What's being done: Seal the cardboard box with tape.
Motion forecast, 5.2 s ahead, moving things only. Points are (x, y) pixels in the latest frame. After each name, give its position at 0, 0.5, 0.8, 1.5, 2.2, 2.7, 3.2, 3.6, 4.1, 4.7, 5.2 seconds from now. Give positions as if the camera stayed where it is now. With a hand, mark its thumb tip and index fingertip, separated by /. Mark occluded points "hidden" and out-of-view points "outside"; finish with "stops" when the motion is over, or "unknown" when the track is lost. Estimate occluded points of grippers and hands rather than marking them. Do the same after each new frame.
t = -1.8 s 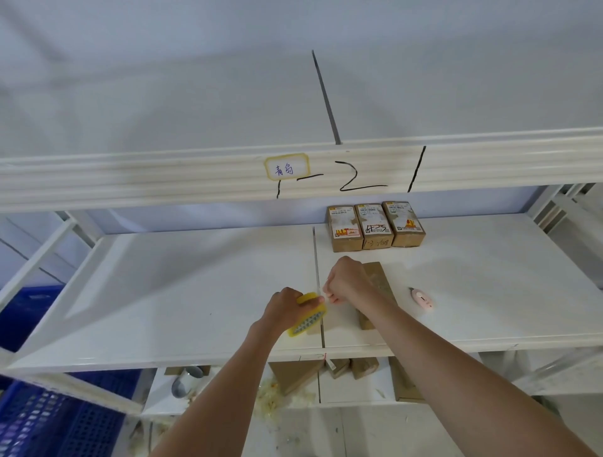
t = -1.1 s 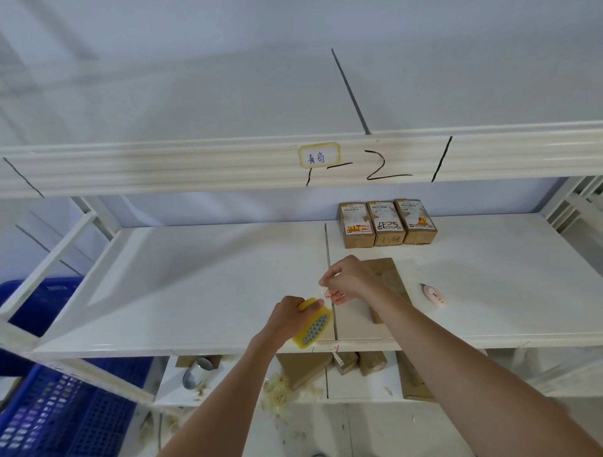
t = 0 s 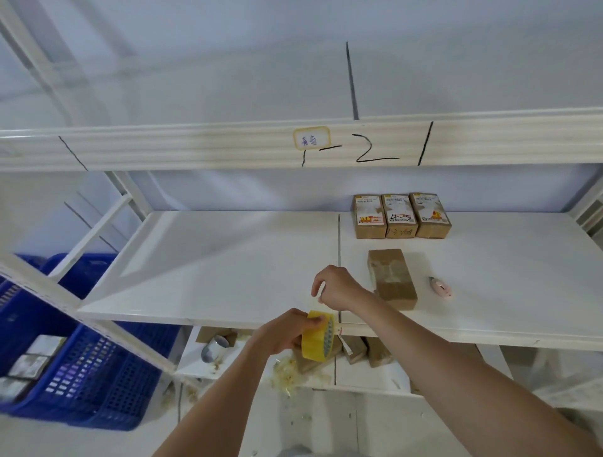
yellow tape roll: (318, 336) (293, 350) (298, 357) (295, 353) stops
left hand: (326, 317)/(322, 325) (304, 327)/(299, 331) (303, 333)/(292, 338) (304, 335)/(297, 339) (282, 302)/(284, 305) (316, 289)/(317, 287) (342, 296)/(342, 303) (346, 299)/(343, 305) (353, 297)/(347, 293) (363, 273)/(364, 275) (371, 276)/(367, 276)
right hand: (330, 295)/(317, 296) (306, 304)/(294, 301) (306, 309)/(296, 293) (302, 302)/(304, 300) (304, 286)/(304, 283) (324, 288)/(320, 283) (344, 299)/(349, 305) (347, 306)/(353, 304) (364, 281)/(366, 289) (380, 271)/(402, 252) (393, 272)/(403, 251)

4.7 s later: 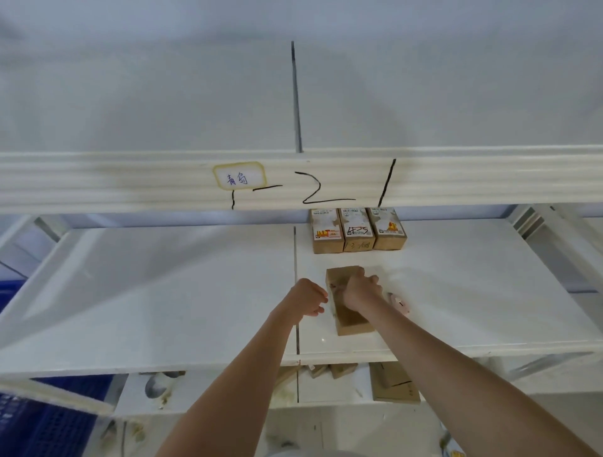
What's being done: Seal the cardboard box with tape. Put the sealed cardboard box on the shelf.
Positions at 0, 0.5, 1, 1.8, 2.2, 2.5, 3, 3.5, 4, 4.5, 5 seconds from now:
small cardboard box with shipping label: (350, 301) (348, 299) (347, 299) (351, 280) (348, 282) (357, 282) (357, 292) (301, 320) (228, 339) (166, 349) (76, 333)
left hand: (322, 297)/(323, 297) (330, 298)/(326, 297) (333, 308)/(327, 310) (341, 265)/(353, 276) (350, 273)/(344, 281) (341, 266)/(347, 276) (342, 273)/(353, 286) (287, 292)/(301, 310) (213, 313)/(239, 326) (153, 329)/(179, 337) (76, 319)/(102, 321)
right hand: (339, 292)/(361, 270) (352, 292)/(362, 268) (326, 311)/(357, 275) (355, 275)/(349, 275) (362, 266)/(352, 278) (363, 260)/(352, 273) (365, 271)/(352, 276) (317, 288)/(307, 305) (251, 301)/(246, 316) (184, 310)/(186, 331) (106, 298)/(116, 316)

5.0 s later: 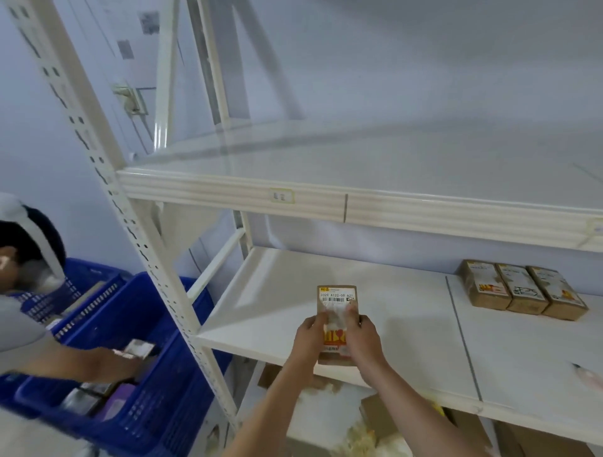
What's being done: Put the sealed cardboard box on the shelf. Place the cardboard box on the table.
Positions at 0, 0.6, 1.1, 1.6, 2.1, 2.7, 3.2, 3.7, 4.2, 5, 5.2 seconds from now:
small cardboard box with shipping label: (337, 323) (302, 299) (279, 291) (259, 288) (261, 271) (260, 247) (257, 245) (256, 254) stops
left hand: (322, 313)/(333, 320) (290, 286)/(290, 291) (266, 279)/(263, 279) (248, 290)/(248, 276) (246, 283)/(246, 275) (247, 264)/(249, 253) (251, 262)/(253, 249) (303, 283)/(303, 266) (455, 358)/(451, 330) (519, 316)/(505, 302) (510, 307)/(499, 292)
right hand: (350, 302)/(341, 319) (303, 289)/(308, 295) (273, 283)/(288, 286) (250, 290)/(259, 285) (254, 284)/(259, 269) (252, 262)/(263, 247) (257, 261)/(274, 241) (320, 281)/(341, 272) (499, 359)/(529, 353) (562, 318)/(573, 310) (552, 310)/(550, 303)

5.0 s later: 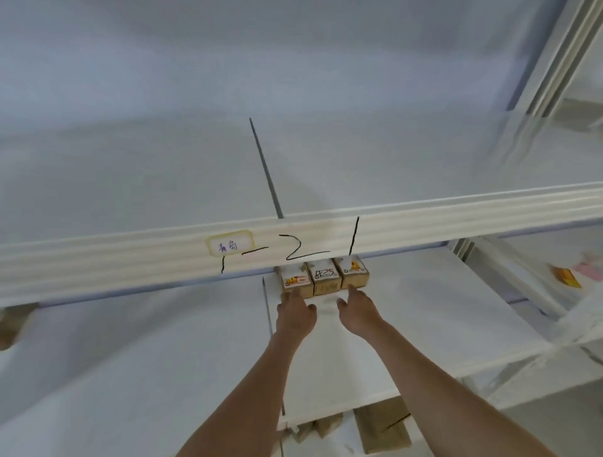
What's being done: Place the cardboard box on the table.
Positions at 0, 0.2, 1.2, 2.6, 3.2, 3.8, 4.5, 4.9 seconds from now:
small cardboard box with shipping label: (295, 280) (295, 280) (294, 281) (314, 330) (311, 342) (324, 345) stops
small pink box cutter: (373, 337) (373, 337) (373, 337) (373, 337) (373, 337) (373, 337) (368, 334) (364, 306)
left hand: (308, 307)/(299, 294) (300, 300)/(294, 286) (291, 286)/(285, 284) (318, 312)/(313, 332) (302, 336)/(299, 341) (320, 347)/(310, 354) (298, 343)/(296, 345) (235, 364)/(226, 380)
right hand: (339, 297)/(350, 284) (334, 290)/(335, 282) (313, 282)/(307, 270) (314, 325)/(339, 314) (338, 342)/(338, 335) (342, 342)/(340, 348) (371, 334)/(375, 333) (366, 312)/(371, 311)

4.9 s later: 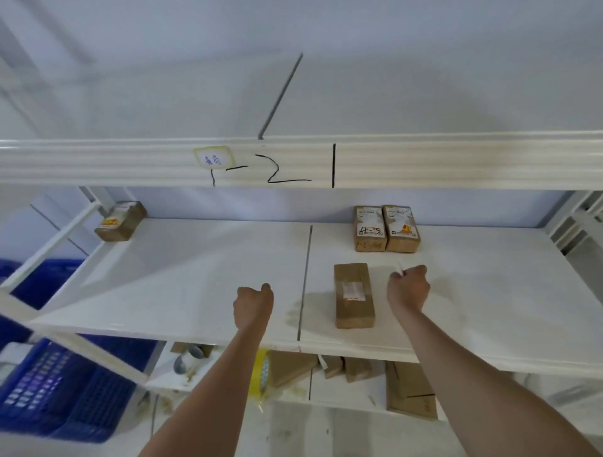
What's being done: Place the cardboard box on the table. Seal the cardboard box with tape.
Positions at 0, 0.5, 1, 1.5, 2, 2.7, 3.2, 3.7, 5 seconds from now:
yellow tape roll: (259, 374) (259, 374) (250, 373) (246, 380) (247, 383) (248, 392) (246, 393) (243, 413) (244, 414)
small pink box cutter: (400, 270) (279, 301) (273, 329) (264, 334) (271, 330) (265, 328) (260, 329) (269, 329) (246, 356)
left hand: (263, 289)/(255, 300) (244, 334)/(235, 352) (257, 367)/(249, 353) (252, 358)/(249, 357) (255, 357)/(250, 360) (258, 362)/(255, 362) (260, 375)/(256, 370) (260, 380)/(250, 392) (252, 392)/(248, 388)
right hand: (400, 276)/(406, 276) (280, 305)/(276, 304) (271, 326)/(268, 334) (262, 333)/(260, 339) (270, 333)/(268, 335) (265, 331)/(262, 334) (258, 331)/(259, 330) (267, 330)/(268, 327) (247, 358)/(244, 358)

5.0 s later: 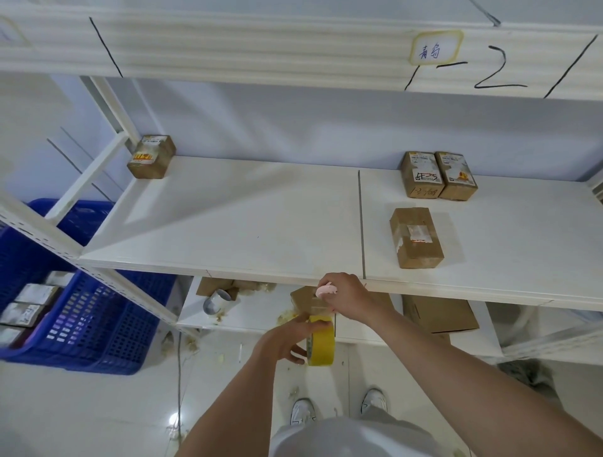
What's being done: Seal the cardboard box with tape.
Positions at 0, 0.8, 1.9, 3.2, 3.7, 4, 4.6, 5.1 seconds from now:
yellow tape roll: (320, 341) (318, 343) (317, 352) (321, 331) (338, 295) (356, 278) (377, 262) (345, 250)
small pink box cutter: (326, 290) (326, 295) (319, 310) (353, 270) (454, 224) (465, 248) (459, 253) (459, 253)
left hand: (330, 322)/(317, 320) (329, 318)/(314, 333) (326, 326)/(313, 341) (332, 318)/(329, 305) (347, 279)/(343, 269) (365, 259)/(358, 252) (384, 245)/(381, 240) (355, 231)/(353, 224)
right hand: (324, 293)/(319, 293) (325, 298)/(319, 300) (323, 311)/(320, 317) (349, 273)/(344, 274) (450, 226)/(451, 221) (460, 249)/(458, 262) (457, 241)/(469, 248) (343, 222)/(343, 222)

